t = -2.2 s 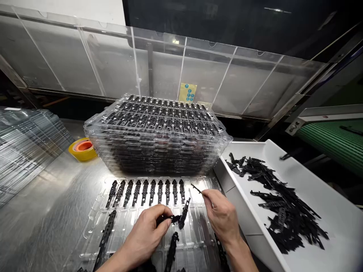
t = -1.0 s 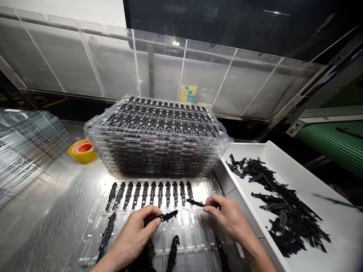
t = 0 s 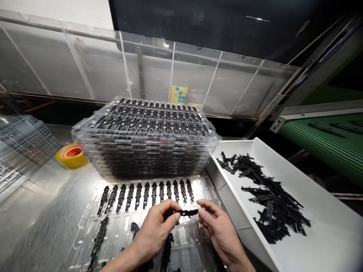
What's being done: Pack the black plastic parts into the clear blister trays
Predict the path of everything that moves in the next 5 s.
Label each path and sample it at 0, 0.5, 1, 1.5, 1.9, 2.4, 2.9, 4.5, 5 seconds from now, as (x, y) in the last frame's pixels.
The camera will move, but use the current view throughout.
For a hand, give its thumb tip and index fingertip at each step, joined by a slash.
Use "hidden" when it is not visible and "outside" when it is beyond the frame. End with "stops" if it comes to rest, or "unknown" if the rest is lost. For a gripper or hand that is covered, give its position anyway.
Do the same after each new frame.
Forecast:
black plastic part: (186, 213) (204, 190) (197, 188) (197, 191) stops
black plastic part: hidden (179, 228) (168, 228) (178, 221) (208, 190) (202, 191) stops
black plastic part: (100, 237) (100, 237) (100, 237) (100, 237) (100, 237) (100, 237) (100, 237) (86, 232) hidden
black plastic part: hidden hidden hidden hidden hidden hidden hidden (109, 269) (107, 252)
left hand: (180, 213)/(184, 216) (175, 229)/(184, 230) (164, 229)/(174, 230) (173, 222)/(180, 211) (153, 224)/(156, 217) (60, 265)/(68, 256) (75, 263)/(85, 258) (82, 244)/(98, 232) (85, 245)/(90, 243)
right hand: (199, 209)/(195, 203) (203, 182)/(203, 180) (198, 184)/(195, 179) (192, 213)/(187, 200) (214, 191)/(211, 188) (205, 203)/(205, 196) outside/(99, 269) outside (132, 257)/(132, 252)

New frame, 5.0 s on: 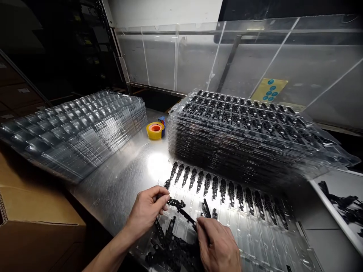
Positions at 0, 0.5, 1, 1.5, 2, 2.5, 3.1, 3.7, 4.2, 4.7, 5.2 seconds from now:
black plastic part: (181, 209) (173, 192) (172, 194) stops
black plastic part: hidden (187, 214) (187, 206) (179, 198) stops
black plastic part: hidden hidden hidden hidden (206, 208) (208, 215) (208, 206) (196, 203) (187, 201) stops
black plastic part: hidden hidden hidden hidden hidden hidden hidden hidden (185, 222) (203, 208) (200, 209)
left hand: (169, 195)/(169, 196) (170, 194)/(174, 195) (182, 203)/(183, 196) (165, 198)/(174, 194) (165, 196)/(172, 190) (164, 192)/(170, 191) (197, 246)/(201, 232) (178, 250)/(191, 257) (179, 225)/(183, 217) (186, 225)/(186, 206) (187, 233)/(200, 216)
right hand: (200, 227)/(196, 222) (198, 232)/(193, 223) (192, 233)/(183, 224) (181, 216)/(171, 214) (184, 223)/(179, 213) (210, 230)/(212, 220) (212, 211)/(210, 209) (191, 207)/(182, 203) (198, 216)/(192, 207) (214, 210)/(208, 202) (198, 196)/(202, 211)

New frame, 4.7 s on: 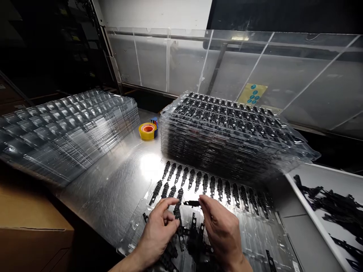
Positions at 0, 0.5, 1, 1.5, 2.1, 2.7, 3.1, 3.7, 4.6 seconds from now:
black plastic part: hidden hidden hidden hidden (198, 225) (220, 220) (209, 204) (198, 208) (199, 209)
left hand: (178, 221)/(178, 203) (179, 228)/(191, 211) (178, 226)/(192, 207) (174, 235)/(189, 218) (180, 213)/(181, 199) (182, 237)/(194, 222) (180, 241)/(193, 225) (179, 239)/(192, 223) (187, 209)/(185, 197)
right hand: (203, 204)/(198, 198) (190, 192)/(193, 207) (189, 200)/(192, 203) (188, 193)/(193, 201) (204, 225)/(196, 214) (219, 225)/(211, 213) (214, 204)/(207, 204) (199, 201)/(194, 194) (231, 222)/(227, 217)

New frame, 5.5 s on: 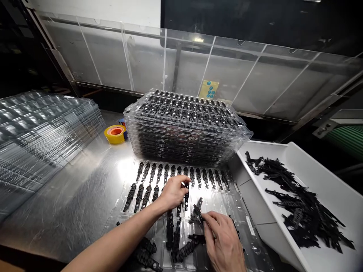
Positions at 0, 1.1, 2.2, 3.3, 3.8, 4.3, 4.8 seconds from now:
black plastic part: (198, 212) (231, 214) (204, 205) stops
black plastic part: hidden hidden hidden (239, 223) (213, 203) (211, 204) (210, 204)
black plastic part: hidden (206, 241) (206, 241) (211, 244) (203, 227) (199, 217) (217, 221)
left hand: (187, 189)/(193, 182) (185, 199)/(196, 200) (194, 196)/(199, 198) (200, 245)/(206, 245) (197, 231)/(203, 228) (194, 221)/(198, 219) (218, 226)/(225, 230)
right hand: (206, 224)/(202, 216) (230, 210)/(225, 207) (210, 202)/(202, 194) (241, 225)/(237, 222) (220, 203)/(213, 201) (216, 207)/(210, 202) (223, 221)/(215, 213)

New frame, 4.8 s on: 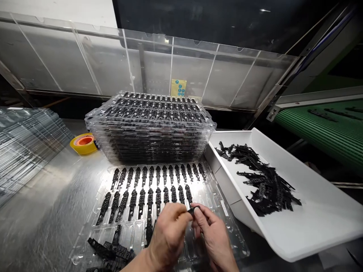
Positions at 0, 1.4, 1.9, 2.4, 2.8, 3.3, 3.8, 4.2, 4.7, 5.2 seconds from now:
black plastic part: (192, 211) (197, 196) stops
black plastic part: hidden (214, 194) (204, 195) stops
black plastic part: hidden hidden hidden (192, 218) (219, 187) (213, 192) (210, 193) stops
black plastic part: hidden hidden hidden hidden hidden hidden hidden (157, 230) (226, 242) (224, 224)
left hand: (189, 216)/(196, 218) (156, 227)/(160, 221) (147, 231)/(153, 224) (142, 227)/(153, 229) (149, 229)/(150, 239) (150, 231)/(152, 238) (153, 226)/(150, 235) (148, 226)/(155, 232) (205, 261)/(208, 258) (105, 263)/(126, 249)
right hand: (195, 210)/(191, 204) (216, 198)/(216, 195) (179, 223)/(179, 217) (196, 223)/(189, 215) (231, 199)/(220, 204) (216, 191)/(202, 185) (214, 195)/(205, 187) (214, 203)/(207, 193) (221, 234)/(224, 230) (227, 227)/(226, 222)

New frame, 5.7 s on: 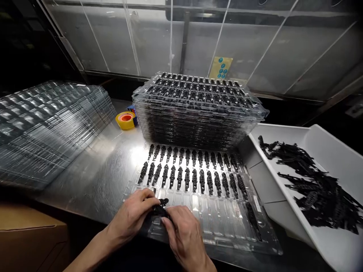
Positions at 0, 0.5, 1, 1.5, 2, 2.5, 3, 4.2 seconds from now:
black plastic part: (161, 212) (244, 221) (238, 213) stops
black plastic part: hidden (173, 195) (235, 213) (258, 215) (245, 210) (252, 214) stops
black plastic part: hidden hidden (168, 204) (168, 204) (162, 204) (208, 217) (229, 209) (227, 210)
black plastic part: hidden hidden hidden hidden hidden (195, 224) (194, 208) (219, 212)
left hand: (150, 203)/(160, 203) (164, 199)/(172, 193) (226, 215)/(236, 215) (237, 239)/(245, 238) (153, 200)/(160, 202) (201, 221)/(201, 221) (198, 209)/(198, 209) (184, 198)/(188, 192)
right hand: (164, 216)/(161, 215) (244, 228)/(246, 221) (245, 229)/(243, 217) (249, 212)/(249, 203) (247, 218)/(244, 211) (203, 222)/(194, 208) (233, 211)/(228, 209) (225, 225)/(218, 219)

